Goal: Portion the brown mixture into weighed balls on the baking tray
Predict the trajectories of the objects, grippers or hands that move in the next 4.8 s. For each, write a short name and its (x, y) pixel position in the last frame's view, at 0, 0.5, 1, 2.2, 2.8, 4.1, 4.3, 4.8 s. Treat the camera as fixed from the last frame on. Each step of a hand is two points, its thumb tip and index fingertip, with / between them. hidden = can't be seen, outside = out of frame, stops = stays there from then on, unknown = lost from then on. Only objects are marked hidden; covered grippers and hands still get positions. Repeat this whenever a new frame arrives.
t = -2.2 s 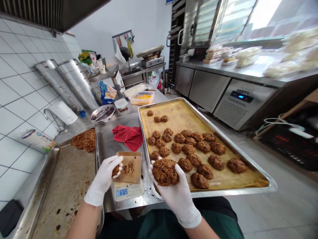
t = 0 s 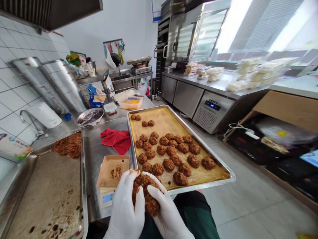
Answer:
large lump of brown mixture: (147, 193) (148, 211) (155, 192) (154, 173) (155, 172) (155, 172) (155, 172) (155, 175)
small brown mixture ball: hidden (132, 198) (114, 170) (111, 173) (114, 172) stops
left hand: (138, 189)/(138, 174) (140, 187)/(139, 194) (120, 166)/(119, 169) (101, 169)/(104, 166) (110, 175)/(113, 171) (106, 169)/(109, 166) (107, 165)/(106, 160) (149, 173)/(152, 175)
right hand: (149, 186)/(145, 174) (145, 190)/(139, 182) (158, 178)/(151, 172) (157, 163)/(151, 157) (157, 162)/(152, 157) (158, 163)/(153, 158) (159, 162)/(153, 158) (149, 185)/(153, 165)

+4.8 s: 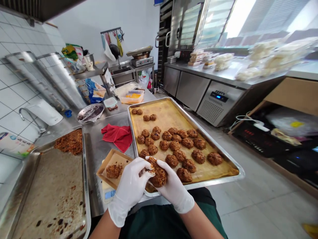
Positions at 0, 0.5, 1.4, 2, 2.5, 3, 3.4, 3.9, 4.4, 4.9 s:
large lump of brown mixture: (157, 173) (157, 174) (156, 172) (155, 171) (156, 171) (157, 171) (158, 172) (162, 174) (163, 183) (152, 202)
small brown mixture ball: (113, 171) (113, 171) (113, 171) (112, 166) (107, 176) (112, 173) (116, 171) (131, 137) (141, 116) (141, 116)
left hand: (151, 171)/(154, 173) (145, 173)/(151, 161) (105, 168)/(108, 165) (116, 161)/(118, 162) (110, 170)/(110, 167) unknown
right hand: (151, 183)/(156, 162) (159, 172)/(158, 164) unknown

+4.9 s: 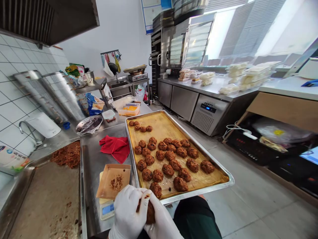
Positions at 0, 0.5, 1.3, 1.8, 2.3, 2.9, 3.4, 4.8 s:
large lump of brown mixture: (148, 210) (148, 202) (157, 203) (156, 198) (153, 199) (153, 201) (152, 205) (152, 204)
small brown mixture ball: hidden hidden (112, 179) (111, 182) (106, 182) stops
left hand: (144, 196)/(147, 199) (138, 192)/(141, 183) (120, 173)/(118, 176) (112, 191)/(113, 187) (123, 203)/(124, 191) (144, 204)/(146, 192) (144, 208)/(148, 196) (122, 194)/(123, 186)
right hand: (147, 191)/(140, 188) (145, 196)/(143, 184) (158, 198)/(149, 187) (159, 188)/(151, 181) (156, 186)/(149, 180) (152, 195)/(145, 182) (146, 200)/(143, 190) (148, 196)/(145, 191)

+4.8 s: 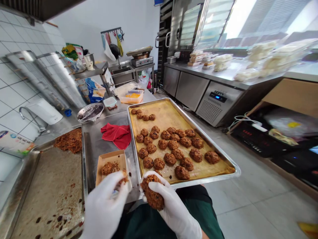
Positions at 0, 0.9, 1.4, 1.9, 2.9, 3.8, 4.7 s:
large lump of brown mixture: (153, 192) (154, 166) (153, 166) (153, 167) (153, 166) (154, 166) (165, 171)
small brown mixture ball: (108, 169) (108, 169) (108, 169) (109, 167) (106, 178) (112, 183) (134, 142)
left hand: (122, 182)/(123, 174) (90, 167)/(94, 162) (97, 168)/(100, 163) (108, 172)/(114, 163) (114, 170)/(115, 163) (112, 167)/(118, 173) (163, 158)/(164, 151)
right hand: (149, 184)/(146, 179) (154, 158)/(149, 153) (154, 158)/(150, 152) (153, 158)/(149, 153) (154, 158)/(150, 153) (154, 157)/(149, 153) (174, 152)/(156, 149)

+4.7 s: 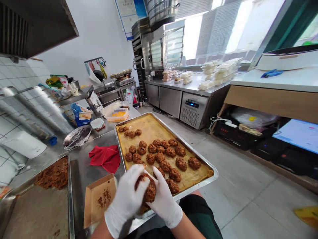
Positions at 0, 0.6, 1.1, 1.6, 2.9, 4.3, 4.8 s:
large lump of brown mixture: (147, 188) (130, 221) (128, 213) (132, 218) (132, 190) (136, 187) (136, 186)
small brown mixture ball: (121, 161) (129, 143) stops
small brown mixture ball: hidden hidden hidden (93, 207) (88, 205) (96, 205) (87, 199)
brown paper tray: (100, 199) (100, 199) (100, 199) (100, 199) (100, 199) (100, 199) (93, 190)
left hand: (143, 175)/(145, 167) (130, 208)/(131, 216) (123, 206)/(125, 199) (102, 193)/(101, 196) (122, 198)/(124, 187) (92, 206)/(95, 208) (85, 200)/(89, 197)
right hand: (152, 167)/(138, 167) (127, 198)/(127, 205) (127, 199)/(124, 195) (127, 200)/(127, 207) (130, 189)/(126, 179) (133, 184)/(130, 177) (133, 184)/(130, 177)

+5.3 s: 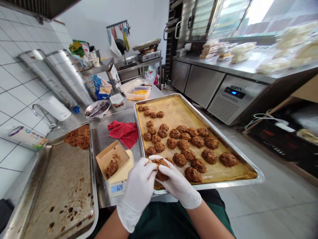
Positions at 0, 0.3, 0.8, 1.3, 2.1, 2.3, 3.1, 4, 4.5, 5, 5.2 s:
small brown mixture ball: (111, 169) (111, 169) (110, 165) (117, 170) (119, 170) (118, 171) (116, 174) (116, 174) (116, 174) (118, 174) (119, 172)
brown paper tray: (113, 160) (113, 160) (113, 160) (122, 161) stops
left hand: (154, 170)/(161, 172) (130, 168)/(135, 162) (112, 164)/(114, 161) (115, 172)/(121, 163) (112, 170)/(114, 172) (111, 169)/(115, 170) (141, 169)/(148, 160) (151, 173)/(155, 166) (149, 172)/(156, 171) (114, 170)/(117, 171) (114, 171)/(119, 170)
right hand: (159, 166)/(153, 159) (156, 170)/(155, 159) (157, 163)/(155, 156) (158, 163)/(155, 156) (158, 162)/(155, 156) (158, 162)/(155, 156) (156, 164)/(154, 155) (155, 173)/(149, 159) (154, 173)/(152, 166) (157, 169)/(153, 161) (157, 168)/(152, 160)

